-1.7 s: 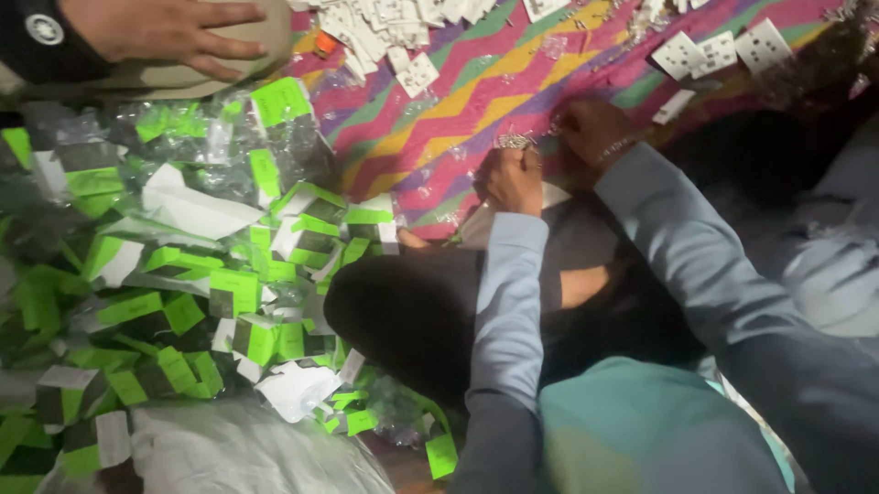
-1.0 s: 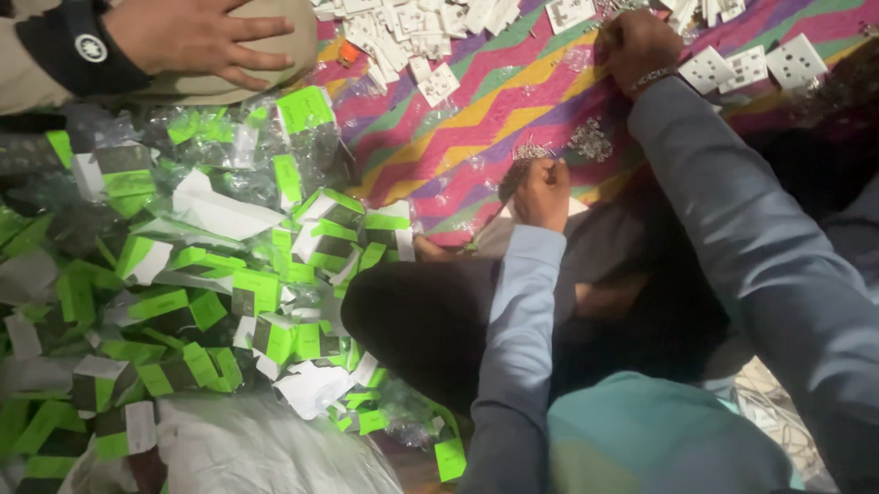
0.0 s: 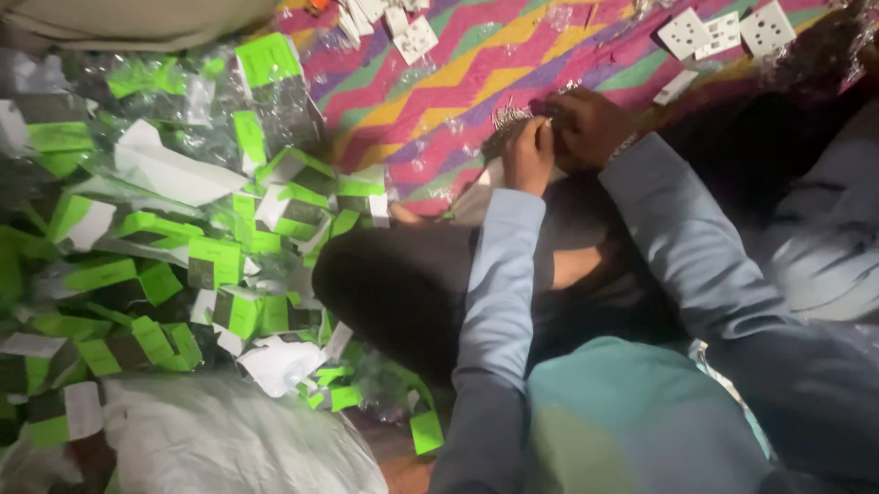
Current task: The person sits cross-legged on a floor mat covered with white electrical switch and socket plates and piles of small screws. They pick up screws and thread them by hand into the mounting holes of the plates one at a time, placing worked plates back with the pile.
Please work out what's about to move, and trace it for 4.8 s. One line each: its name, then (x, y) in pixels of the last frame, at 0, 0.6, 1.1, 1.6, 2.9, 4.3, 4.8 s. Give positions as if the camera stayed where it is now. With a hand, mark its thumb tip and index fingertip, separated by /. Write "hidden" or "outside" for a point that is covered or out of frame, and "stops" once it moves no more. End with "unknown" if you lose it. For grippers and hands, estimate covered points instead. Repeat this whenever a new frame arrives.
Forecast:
right hand: (556, 126)/(549, 112) (568, 111)/(559, 104) (563, 98)/(563, 102) (544, 119)/(545, 118) (532, 28)/(539, 28) (548, 112)/(556, 110) (547, 98)/(562, 112)

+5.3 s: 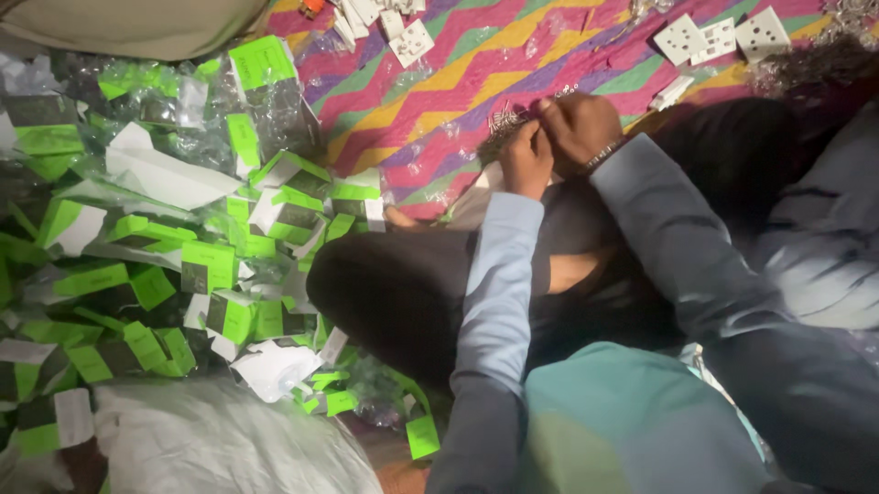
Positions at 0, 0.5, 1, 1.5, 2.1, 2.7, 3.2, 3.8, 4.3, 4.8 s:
small metal terminal: hidden hidden hidden hidden hidden hidden hidden (552, 105) (543, 118) (537, 119)
left hand: (541, 128)/(541, 120) (540, 122)/(537, 112) (516, 117)/(525, 119) (515, 116)/(518, 114) (498, 111)/(495, 125) (563, 190)/(561, 184) (628, 480)/(673, 471) (551, 142)/(535, 128) (535, 133)/(532, 125) (529, 131)/(529, 128)
right hand: (546, 102)/(557, 115) (540, 112)/(544, 117) (523, 118)/(516, 109) (524, 114)/(525, 111) (522, 118)/(522, 116) (559, 38)/(567, 32) unknown

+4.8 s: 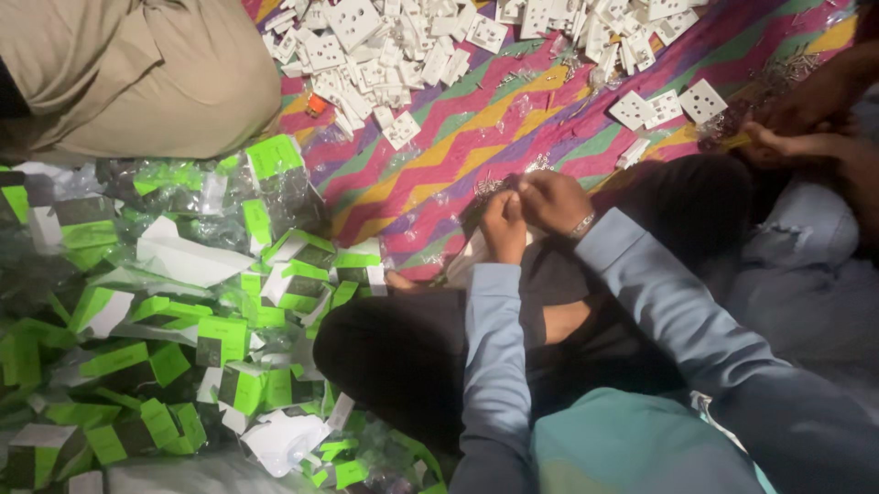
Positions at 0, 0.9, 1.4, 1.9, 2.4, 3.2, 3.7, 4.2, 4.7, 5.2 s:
left hand: (517, 195)/(516, 193) (517, 187)/(514, 190) (513, 185)/(517, 186) (507, 191)/(519, 201) (495, 192)/(496, 205) (504, 192)/(500, 194) (522, 192)/(519, 187) stops
right hand: (521, 186)/(524, 188) (519, 181)/(519, 178) (520, 189)/(517, 182) (521, 195)/(517, 192) (533, 162)/(536, 152) (578, 75)/(574, 72) (526, 181)/(532, 179) (517, 188)/(527, 195) (530, 173)/(538, 180) (528, 176)/(535, 179)

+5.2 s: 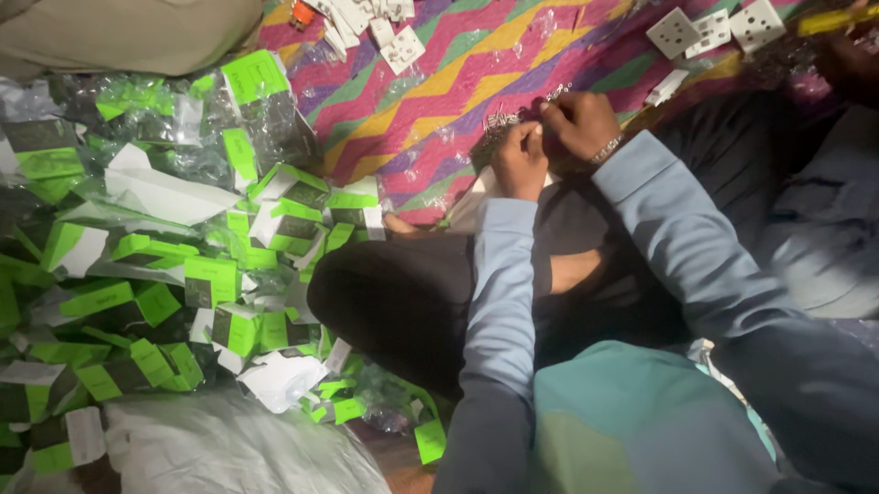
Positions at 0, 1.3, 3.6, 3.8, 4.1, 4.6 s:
right hand: (543, 108)/(551, 111) (567, 11)/(572, 16) unknown

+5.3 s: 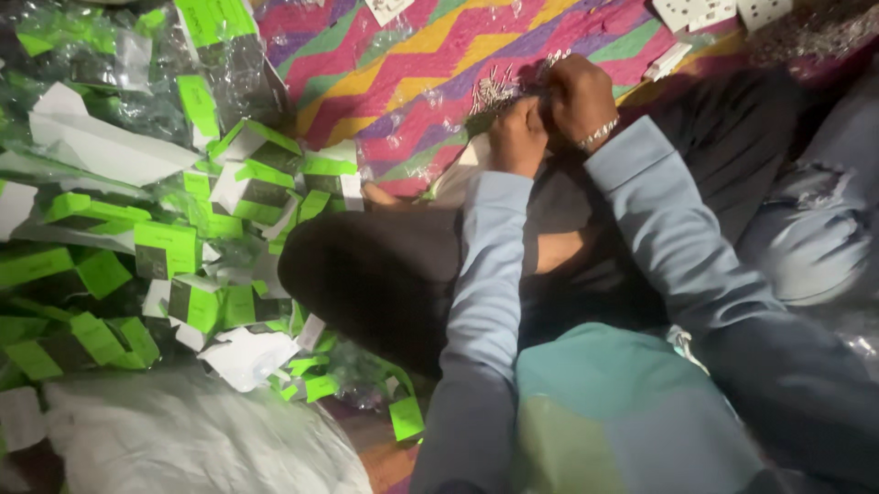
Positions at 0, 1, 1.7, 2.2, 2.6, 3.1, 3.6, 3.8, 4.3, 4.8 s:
small metal terminal: hidden hidden hidden hidden hidden (548, 74) (546, 92) (542, 93) (543, 90) hidden
left hand: (535, 101)/(538, 93) (514, 96)/(509, 117) (519, 93)/(516, 106) (530, 96)/(527, 109) (530, 91)/(528, 102) (513, 81)/(525, 89) (541, 91)/(539, 84) stops
right hand: (557, 88)/(549, 80) (544, 72)/(547, 62) (535, 53)/(538, 37) outside unknown

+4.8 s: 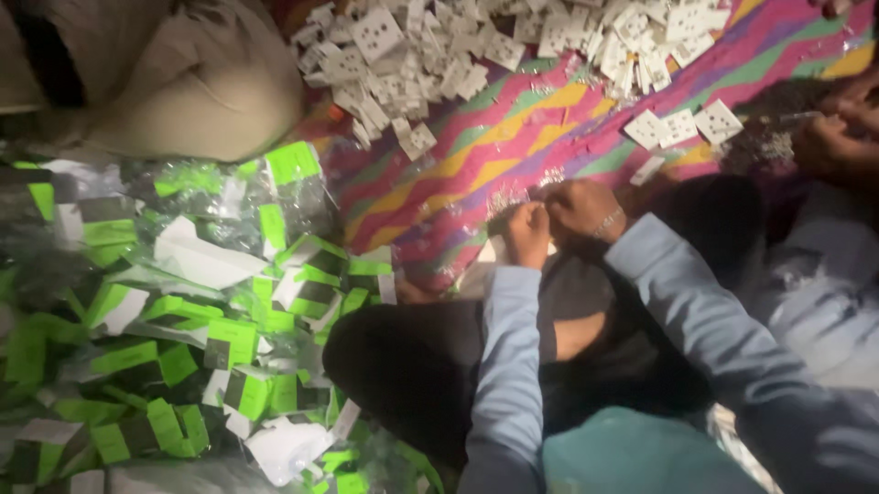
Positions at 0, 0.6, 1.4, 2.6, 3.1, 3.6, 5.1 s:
right hand: (553, 205)/(542, 192) (553, 208)/(543, 192) (552, 209)/(542, 197) (548, 207)/(537, 192) (539, 200)/(543, 201) (540, 197)/(542, 202) (548, 199)/(548, 215)

